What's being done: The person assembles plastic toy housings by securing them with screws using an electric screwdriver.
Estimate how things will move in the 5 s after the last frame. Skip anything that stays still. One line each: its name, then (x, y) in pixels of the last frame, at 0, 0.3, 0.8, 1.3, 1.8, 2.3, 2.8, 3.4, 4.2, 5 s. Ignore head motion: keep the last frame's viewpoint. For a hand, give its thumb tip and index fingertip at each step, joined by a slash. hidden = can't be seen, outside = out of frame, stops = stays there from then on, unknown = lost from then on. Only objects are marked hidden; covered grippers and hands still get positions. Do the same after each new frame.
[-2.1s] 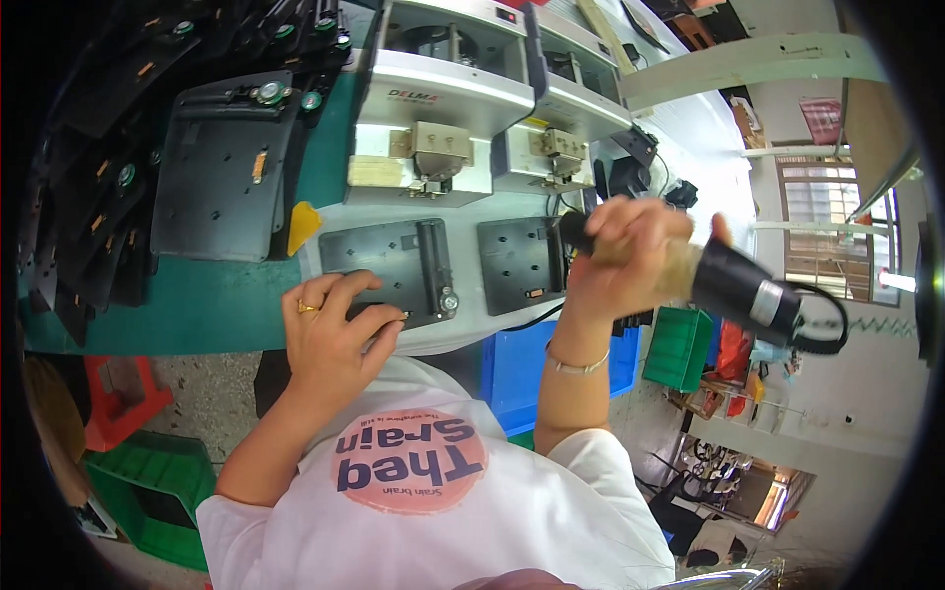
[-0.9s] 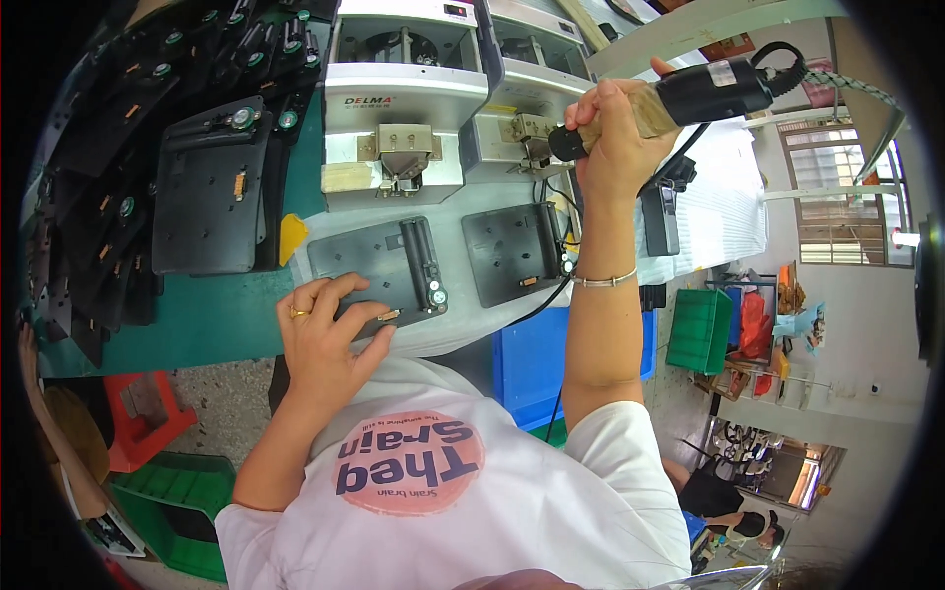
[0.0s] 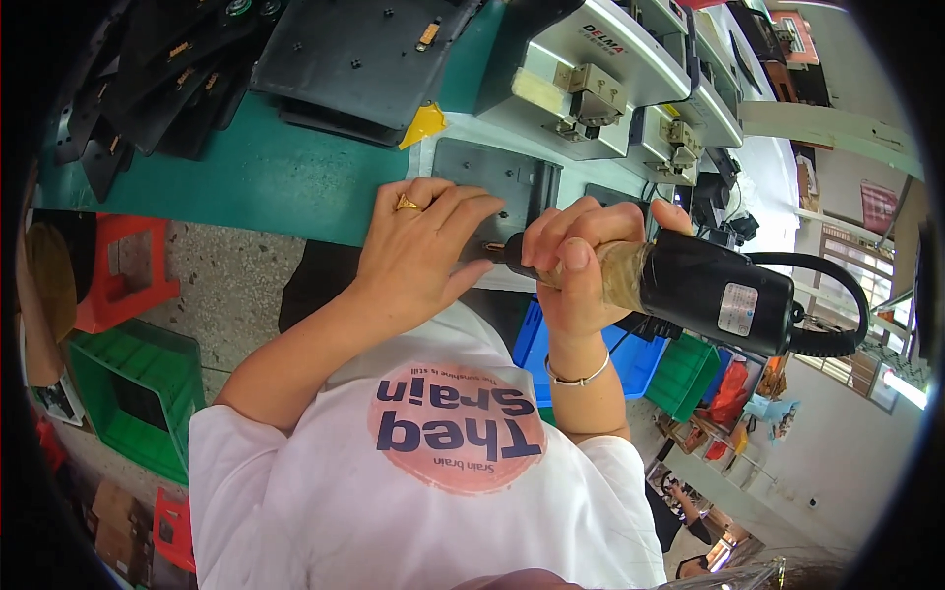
black electric screwdriver with taped grip: (657, 280) (647, 277) (637, 273) (634, 281) (628, 282) (753, 394) (734, 377) (737, 370) (724, 321) (712, 244)
black plastic toy housing: (613, 201) (613, 201) (613, 201) (613, 201) (613, 201) (613, 201) (625, 240) (621, 279) outside (810, 334)
left hand: (477, 267)/(496, 208) (480, 266)/(499, 205) (483, 268)/(501, 205) (482, 271)/(503, 201) (472, 265)/(506, 197) (567, 281)/(619, 227) (575, 270)/(634, 212) (581, 264)/(608, 203) unknown
right hand: (572, 245)/(662, 193) (559, 243)/(651, 196) (535, 235)/(650, 196) (547, 240)/(655, 209) (547, 240)/(634, 221) (755, 361)/(779, 364) (728, 346)/(753, 345) (732, 340)/(756, 334) (712, 292)/(741, 275) (681, 285)/(685, 168)

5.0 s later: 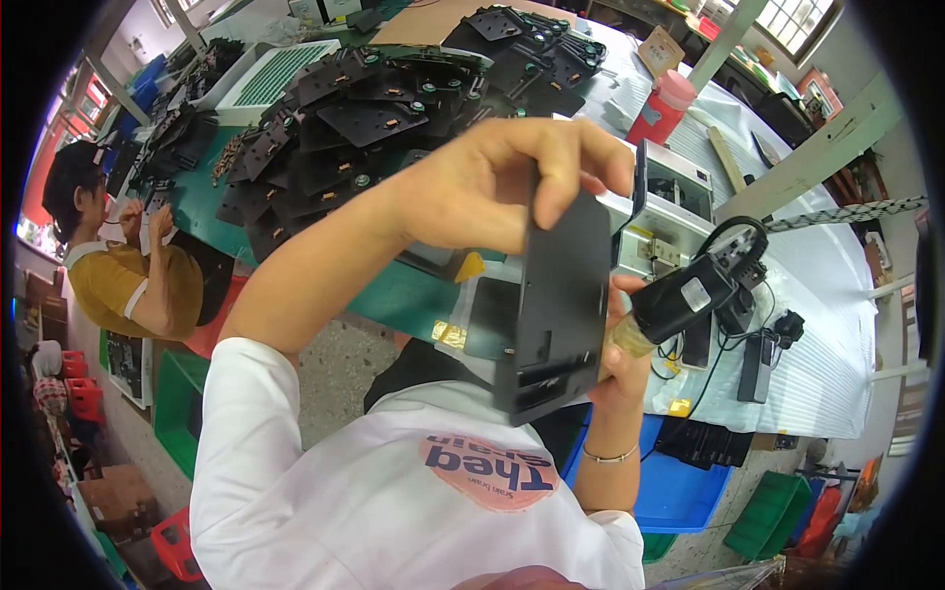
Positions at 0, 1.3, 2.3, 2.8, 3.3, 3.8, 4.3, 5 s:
black electric screwdriver with taped grip: (650, 317) (672, 336) (682, 350) (674, 348) (676, 343) (700, 346) (686, 265) (656, 231)
black plastic toy housing: (495, 317) (495, 317) (515, 312) (447, 200) (436, 199) stops
black plastic toy housing: (561, 295) (438, 192) (447, 193) hidden hidden hidden hidden hidden
black plastic toy housing: hidden hidden hidden hidden hidden (356, 70) (338, 96) (504, 335)
left hand: (555, 265)/(526, 227) (410, 164)/(405, 134) (496, 366)/(518, 272) (466, 205)/(432, 152) (384, 128)/(353, 80) (341, 102)/(331, 47) (327, 143)/(310, 51) (487, 388)/(511, 308)
right hand: (610, 346)/(628, 268) (621, 325)/(660, 291) (638, 332)/(675, 307) (631, 330)/(673, 307) (636, 323)/(678, 301) (663, 329)/(711, 300) (634, 231)/(694, 205) (598, 211)/(649, 174)

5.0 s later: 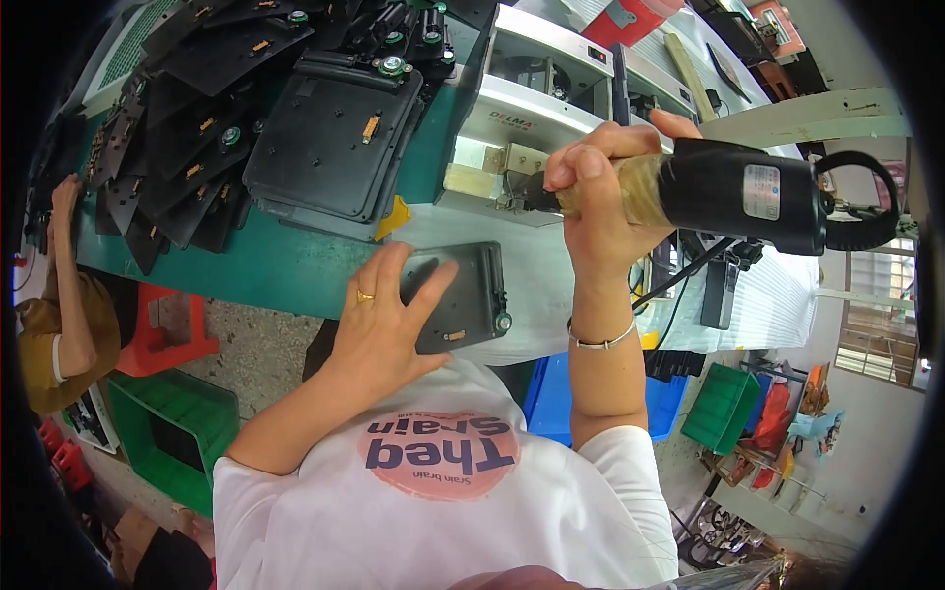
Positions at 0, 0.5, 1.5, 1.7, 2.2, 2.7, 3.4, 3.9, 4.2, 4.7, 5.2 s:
black electric screwdriver with taped grip: (667, 187) (675, 157) (643, 309) (636, 308) (611, 320) (622, 295) (681, 223) (688, 233) (680, 213) (689, 268) (636, 344)
black plastic toy housing: (447, 296) (450, 292) (444, 280) (444, 280) (446, 281) (444, 285) (442, 280) stops
left hand: (438, 359)/(453, 267) (440, 352)/(450, 279) (470, 339)/(498, 325) unknown
right hand: (582, 150)/(661, 106) (602, 125)/(651, 95) (584, 284)/(649, 237) (576, 286)/(638, 239) (529, 296)/(612, 256) (533, 281)/(609, 233) (606, 163)/(698, 149) (612, 171)/(705, 154) (602, 156)/(693, 132) (614, 230)/(697, 171) (574, 322)/(648, 278)

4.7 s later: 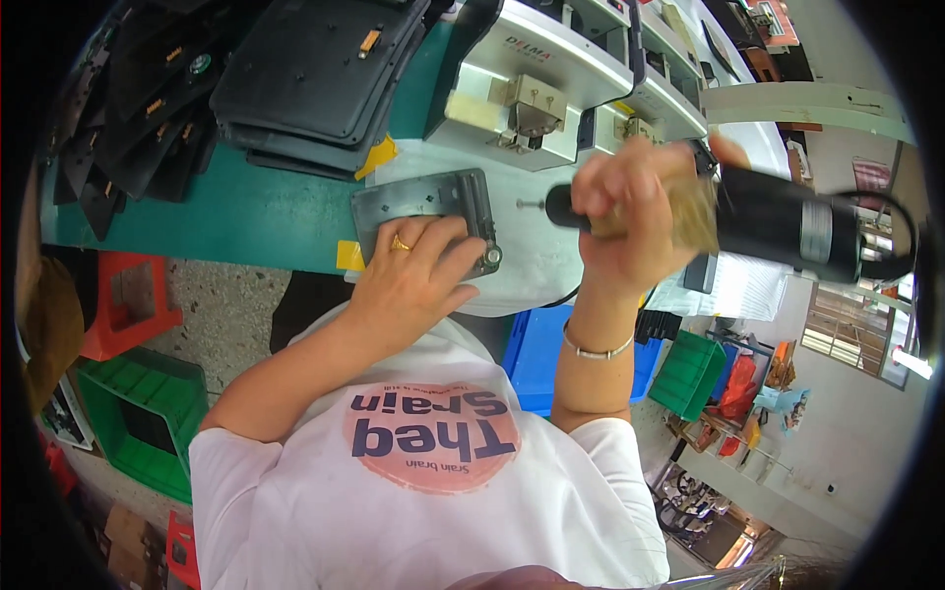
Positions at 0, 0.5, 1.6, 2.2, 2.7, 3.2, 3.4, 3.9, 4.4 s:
black electric screwdriver with taped grip: (716, 215) (652, 294) (638, 292) (641, 280) (760, 225) (752, 198) (753, 163) (682, 279) (606, 284)
left hand: (462, 294)/(481, 252) (463, 292)/(487, 259) (468, 294)/(490, 259) (465, 295)/(489, 260) (456, 296)/(479, 258) (456, 296)/(479, 258) (453, 300)/(479, 259) (414, 308)/(423, 280) (411, 298)/(432, 280)
right hand: (643, 168)/(724, 121) (587, 268)/(662, 226) (565, 256)/(645, 228) (576, 252)/(660, 223) (732, 169)/(779, 186) (712, 146)/(764, 150) (706, 126)/(751, 119) (632, 257)/(705, 199) (515, 263)/(607, 200)

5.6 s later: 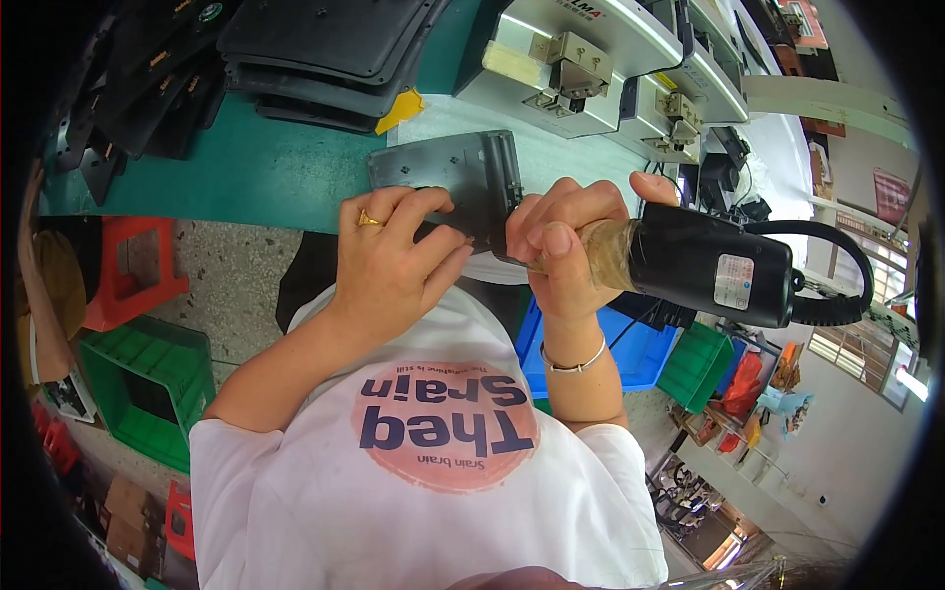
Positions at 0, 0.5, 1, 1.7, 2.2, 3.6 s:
black electric screwdriver with taped grip: (638, 255) (622, 258) (614, 259) (804, 256) (790, 209) (609, 284)
right hand: (550, 228)/(641, 164) (523, 240)/(631, 155) (516, 226)/(611, 178) (786, 195)/(824, 218) (769, 150)/(802, 164) (499, 252)/(617, 192)

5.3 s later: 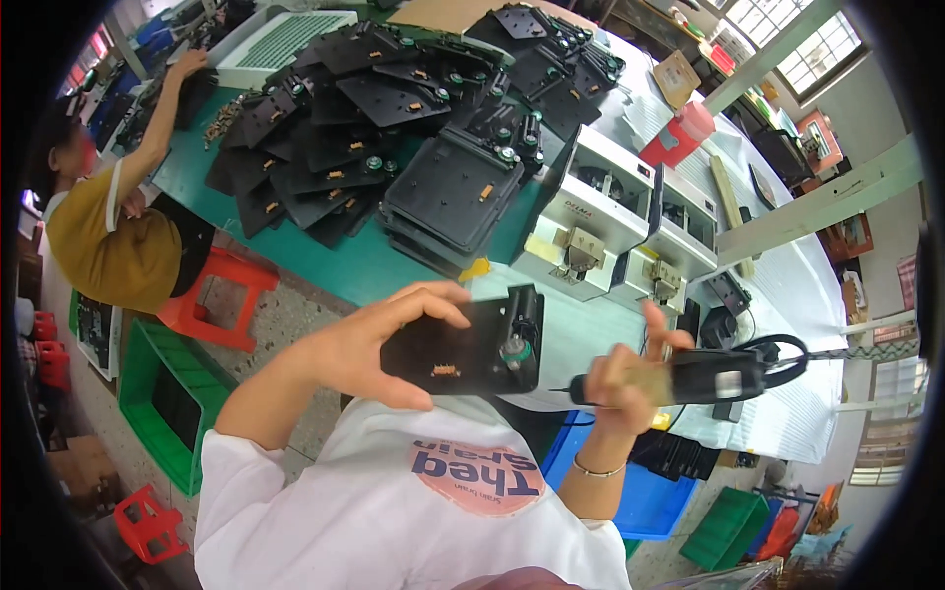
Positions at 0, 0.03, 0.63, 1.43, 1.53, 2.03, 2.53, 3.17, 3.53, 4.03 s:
black electric screwdriver with taped grip: (672, 379) (654, 378) (628, 328) (650, 339) (653, 343) (688, 356) (687, 290) (670, 264) (665, 258) (683, 278)
black plastic toy housing: (462, 345) (465, 346) (472, 197) (467, 179) (458, 185) stops
black plastic toy housing: (354, 52) (354, 52) (354, 52) (354, 52) (354, 52) (373, 46) (365, 100) (503, 344) (501, 335) (498, 331)
left hand: (428, 403)/(465, 321) (423, 405)/(469, 323) (406, 142)/(410, 107) (440, 136)/(451, 105) (437, 122)/(436, 83) (362, 80)/(342, 31) (346, 156)/(322, 47) (481, 397)/(504, 319) (475, 385)/(497, 313) (468, 379)/(490, 328)
right hand: (639, 381)/(687, 332) (618, 382)/(671, 326) (575, 312)/(634, 270) (605, 318)/(659, 295) (612, 319)/(664, 298) (655, 331)/(702, 314) (649, 252)/(710, 239) (620, 230)/(684, 203) (614, 227)/(678, 198) (629, 248)/(687, 220)

